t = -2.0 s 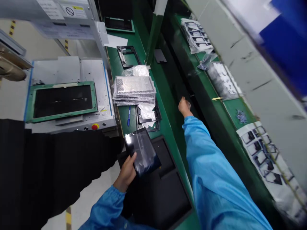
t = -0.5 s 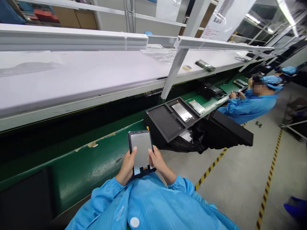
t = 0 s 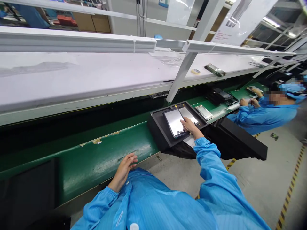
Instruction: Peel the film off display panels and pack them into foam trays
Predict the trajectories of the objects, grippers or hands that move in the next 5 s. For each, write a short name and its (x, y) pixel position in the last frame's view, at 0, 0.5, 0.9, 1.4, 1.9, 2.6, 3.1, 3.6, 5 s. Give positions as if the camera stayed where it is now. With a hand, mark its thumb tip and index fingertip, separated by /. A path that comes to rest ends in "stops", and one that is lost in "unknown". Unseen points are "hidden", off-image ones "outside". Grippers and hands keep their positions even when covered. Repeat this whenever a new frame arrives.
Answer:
silver-backed display panel: (175, 123) (167, 125) (169, 125) (167, 123) stops
left hand: (134, 157)/(134, 155) (117, 168)/(116, 165) (121, 167)/(122, 165) (117, 170)/(118, 169) (113, 172)/(114, 170) (106, 169)/(107, 168) (65, 200)/(71, 197) outside outside
right hand: (181, 120)/(180, 121) (173, 123)/(174, 122) (158, 130)/(158, 123) (159, 128)/(159, 122) (159, 126)/(159, 121) (133, 150)/(122, 139) unknown

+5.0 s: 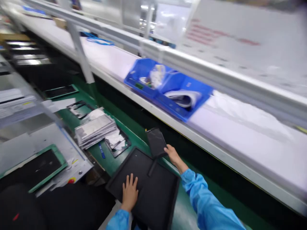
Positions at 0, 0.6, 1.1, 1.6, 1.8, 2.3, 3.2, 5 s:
left hand: (135, 191)/(136, 178) outside unknown

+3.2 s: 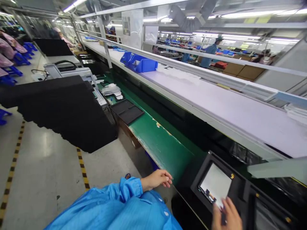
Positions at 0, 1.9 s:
right hand: (202, 199)/(207, 188) outside

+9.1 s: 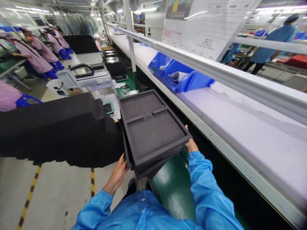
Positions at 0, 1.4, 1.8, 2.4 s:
stack of black foam trays: (153, 131) (129, 134) (134, 135) (143, 138)
right hand: (184, 125)/(177, 132) (161, 138)/(157, 143) (173, 143)/(170, 144) outside

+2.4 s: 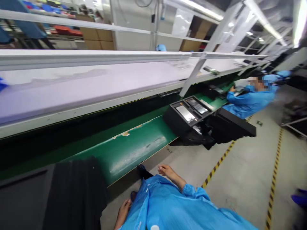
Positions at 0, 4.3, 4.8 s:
translucent protective film sheet: hidden (220, 101) (203, 129)
left hand: (133, 198)/(132, 200) (215, 142)/(211, 145) (211, 144)/(206, 148)
right hand: (158, 168)/(158, 169) (220, 110)/(220, 106) (206, 134)/(200, 132)

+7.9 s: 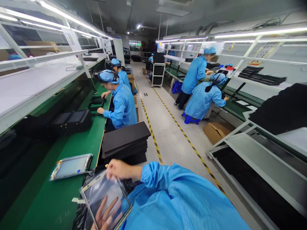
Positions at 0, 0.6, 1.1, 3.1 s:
clear touchscreen glass panel: (106, 202) (103, 211) outside outside
clear protective film sheet: (106, 198) (98, 207) (104, 199) (103, 205)
left hand: (110, 212)/(105, 194) (93, 223)/(102, 210) outside outside/(114, 228)
right hand: (108, 169)/(110, 171) (100, 169)/(101, 171) (113, 207)/(114, 204) (109, 193)/(104, 194)

